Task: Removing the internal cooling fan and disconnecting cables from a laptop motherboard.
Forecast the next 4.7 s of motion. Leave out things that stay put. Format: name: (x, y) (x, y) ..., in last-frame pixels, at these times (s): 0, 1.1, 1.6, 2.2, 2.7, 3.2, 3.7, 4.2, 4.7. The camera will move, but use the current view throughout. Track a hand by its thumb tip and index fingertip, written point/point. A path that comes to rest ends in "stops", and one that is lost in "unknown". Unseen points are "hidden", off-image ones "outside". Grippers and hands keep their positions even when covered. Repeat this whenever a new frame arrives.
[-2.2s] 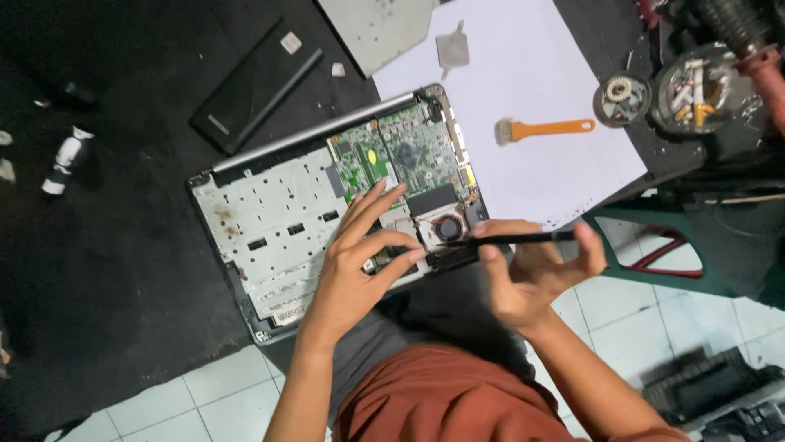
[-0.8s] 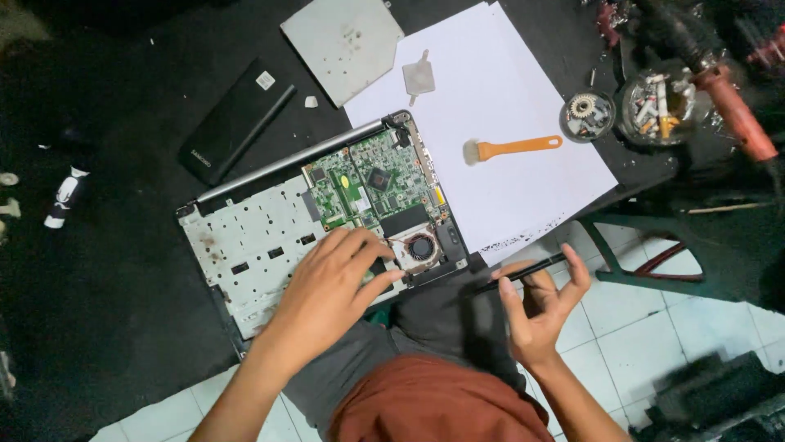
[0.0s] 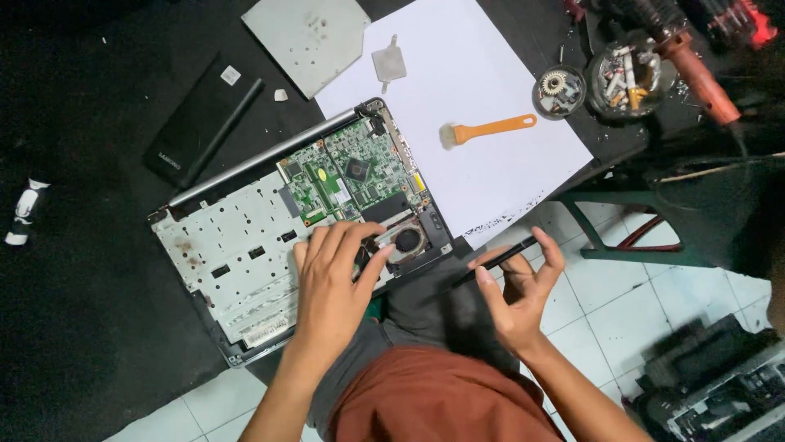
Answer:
silver and black cooling fan: (404, 239) (400, 240) (401, 237) (259, 244) (285, 254) (299, 253) stops
black precision screwdriver: (497, 260) (490, 261) (487, 261) (493, 211) (430, 185) stops
orange-handled brush: (487, 129) (487, 129) (487, 129) (487, 129) (485, 130) (515, 195) (380, 265) (381, 259) (389, 244)
left hand: (393, 252)/(385, 234) (381, 247)/(376, 238) (386, 244)/(388, 250) (220, 251)/(238, 223) (317, 277)/(273, 233) (321, 272)/(290, 229) stops
right hand: (481, 271)/(539, 230) (476, 270)/(533, 228) (474, 271)/(529, 229) (486, 225)/(535, 163) (496, 143)/(497, 117) (530, 192)/(531, 192) (382, 260)/(367, 262) (392, 260)/(372, 256) (406, 257)/(384, 243)

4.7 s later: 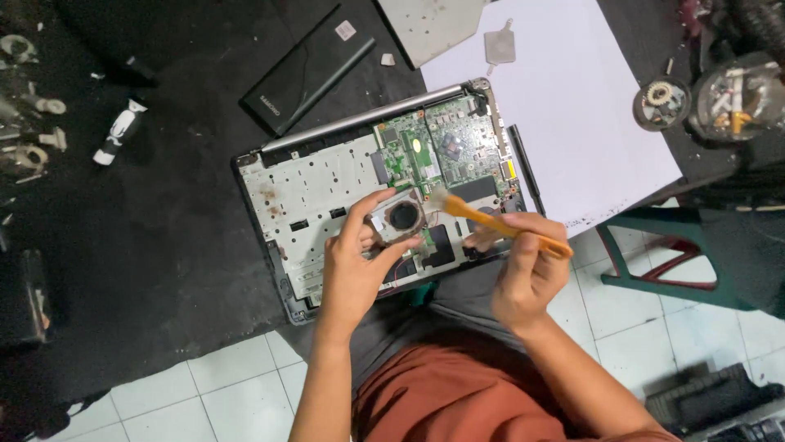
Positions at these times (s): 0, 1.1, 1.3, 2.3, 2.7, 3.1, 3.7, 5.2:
silver and black cooling fan: (399, 216) (395, 221) (392, 223) (399, 223) (390, 221) (389, 215) (368, 209) (375, 231)
orange-handled brush: (498, 223) (470, 245) (476, 233) (439, 227) (447, 237) (439, 263) (433, 254) (435, 235)
left hand: (413, 240)/(389, 193) (411, 246)/(387, 200) (410, 249)/(379, 198) (416, 254)/(385, 200) (416, 244)/(386, 195) (406, 243)/(373, 193) (348, 219)/(349, 187) (400, 235)/(399, 241)
right hand: (533, 236)/(501, 220) (473, 245)/(460, 244) (499, 235)/(478, 225) (452, 230)/(439, 227) (461, 235)/(450, 235) (450, 270)/(435, 266) (442, 250)/(426, 249) (445, 238)/(450, 224)

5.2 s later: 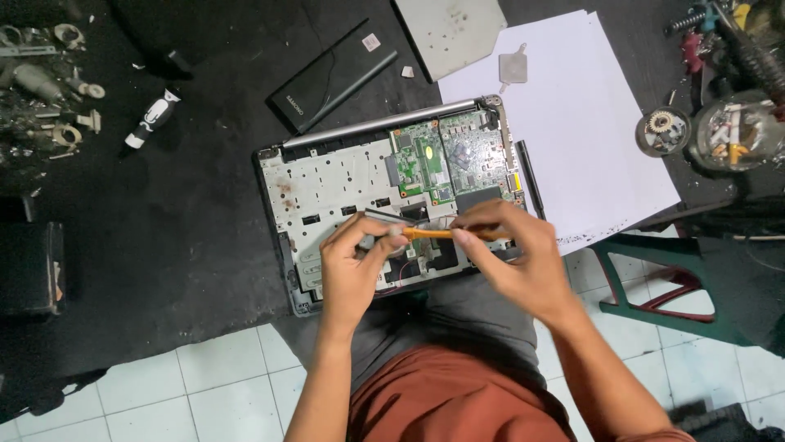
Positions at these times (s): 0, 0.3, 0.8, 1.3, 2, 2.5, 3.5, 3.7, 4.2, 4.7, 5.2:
silver and black cooling fan: (385, 226) (396, 230) (397, 238) (393, 233) (392, 235) (392, 233) (393, 234) (392, 235) (391, 231) (373, 229) (405, 243)
orange-handled brush: (442, 233) (432, 241) (458, 223) (440, 227) (438, 224) (433, 224) (449, 222) (448, 222) (452, 212) (408, 205) (465, 200)
left hand: (409, 232)/(407, 237) (425, 252)/(419, 236) (424, 244)/(408, 208) (416, 242)/(402, 206) (414, 237)/(408, 208) (411, 236)/(401, 212) (409, 236)/(406, 222) (408, 237)/(406, 222) (407, 235)/(404, 226) (392, 234)/(386, 211) (395, 231)/(401, 217)
right hand: (452, 236)/(457, 224) (434, 243)/(430, 238) (429, 222)/(424, 220) (425, 225)/(419, 222) (418, 228)/(413, 220) (422, 225)/(409, 218) (418, 225)/(409, 218) (419, 227)/(408, 222) (420, 220)/(431, 197) (396, 235)/(401, 194) (526, 124)/(509, 197)

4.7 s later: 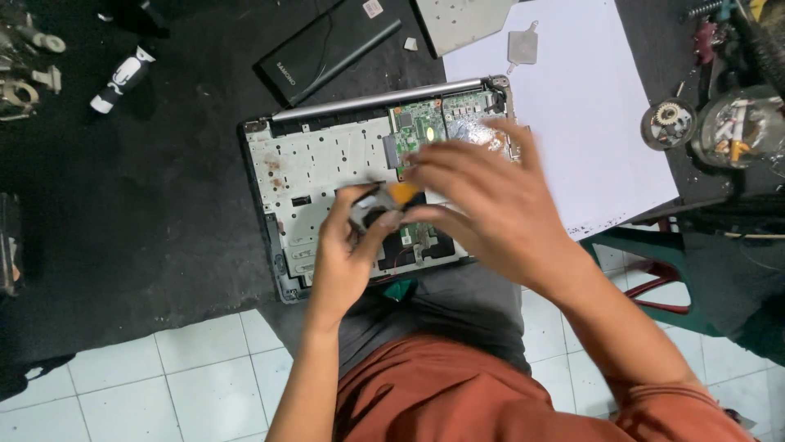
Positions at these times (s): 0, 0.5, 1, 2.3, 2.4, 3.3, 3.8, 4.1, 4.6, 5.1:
silver and black cooling fan: (374, 212) (410, 229) (426, 230) (419, 238) (424, 246) (400, 231) (414, 238) (414, 239) (421, 244) (412, 268)
orange-handled brush: (415, 188) (480, 185) (498, 192) (511, 212) (516, 207) (481, 220) (502, 200) (490, 215) (484, 230) (506, 213)
left hand: (394, 218)/(388, 194) (401, 216)/(405, 201) (409, 200)/(411, 221) (405, 211)/(405, 229) (407, 217)/(410, 238) (370, 200)/(389, 220) (417, 233)/(428, 221) (441, 235)/(433, 258) (443, 251)/(447, 243) (442, 285)/(436, 238)
right hand: (399, 220)/(408, 176) (555, 103)/(528, 184) (561, 116)/(532, 193) (585, 139)/(552, 210) (598, 138)/(558, 207) (540, 156)/(515, 221) (596, 132)/(565, 198) (604, 157)/(555, 228) (465, 247)/(461, 233) (488, 221)/(484, 223)

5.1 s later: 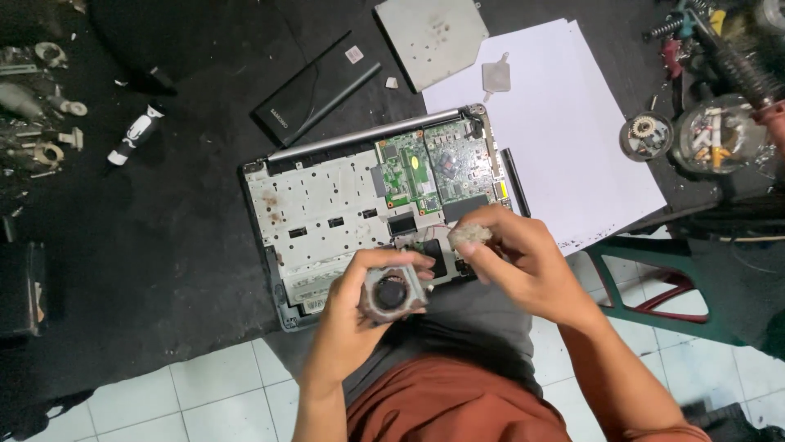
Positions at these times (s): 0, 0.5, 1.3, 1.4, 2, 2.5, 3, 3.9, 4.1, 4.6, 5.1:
silver and black cooling fan: (392, 293) (395, 286) (395, 273) (397, 275) (396, 277) (396, 278) (396, 274) (405, 278) stops
orange-handled brush: (478, 236) (471, 270) (465, 261) (469, 262) (454, 257) (444, 266) (470, 260) (458, 261) (482, 254) (455, 263) (465, 268)
left hand: (423, 307)/(413, 264) (421, 302)/(413, 283) (421, 278)/(415, 276) (421, 278)/(417, 277) (425, 275)/(411, 288) (428, 280)/(414, 290) (424, 270)/(412, 283) (437, 276)/(420, 290) (435, 276)/(423, 288) (427, 271)/(421, 285) (410, 258)/(415, 276)
right hand: (461, 244)/(459, 246) (450, 281)/(437, 267) (436, 266)/(433, 259) (433, 261)/(435, 260) (436, 268)/(435, 255) (437, 264)/(430, 258) (443, 262)/(432, 258) (451, 256)/(474, 226) (452, 259)/(489, 235) (448, 272)/(471, 264) (455, 275)/(465, 268)

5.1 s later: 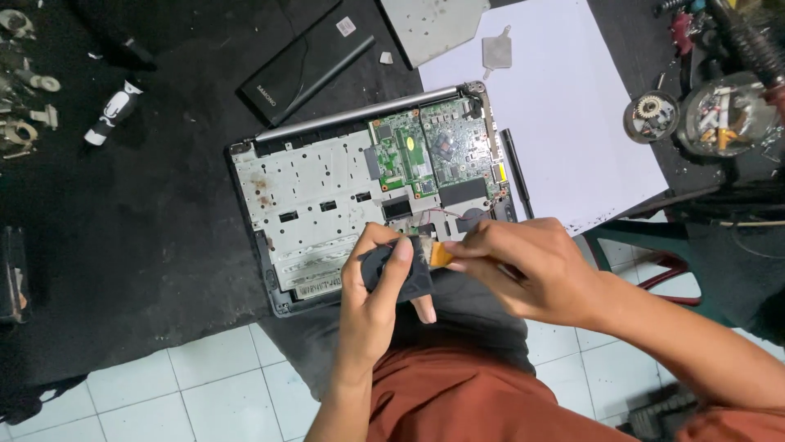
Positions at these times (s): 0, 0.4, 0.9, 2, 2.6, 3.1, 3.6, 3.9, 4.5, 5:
silver and black cooling fan: (397, 269) (397, 273) (392, 270) (389, 269) (402, 252) (364, 221) (354, 228) (351, 229) (357, 233) (360, 232)
orange-handled brush: (464, 255) (475, 259) (452, 257) (447, 258) (519, 197) (553, 230) (381, 244) (359, 251) (371, 206) (382, 258)
left hand: (406, 245)/(411, 263) (408, 247)/(405, 257) (405, 248)/(397, 256) (395, 245)/(401, 251) (418, 261)/(403, 257) (386, 245)/(347, 185) (363, 253)/(336, 219) (363, 249)/(333, 222) (370, 260)/(337, 226) (366, 260)/(339, 228)
right hand: (453, 262)/(464, 255) (453, 273)/(460, 268) (456, 256)/(460, 259) (445, 258)/(451, 267) (516, 201)/(522, 187) (536, 233)/(514, 226) (354, 241)/(366, 246) (341, 261)/(350, 257) (362, 214)/(359, 218) (387, 260)/(382, 265)

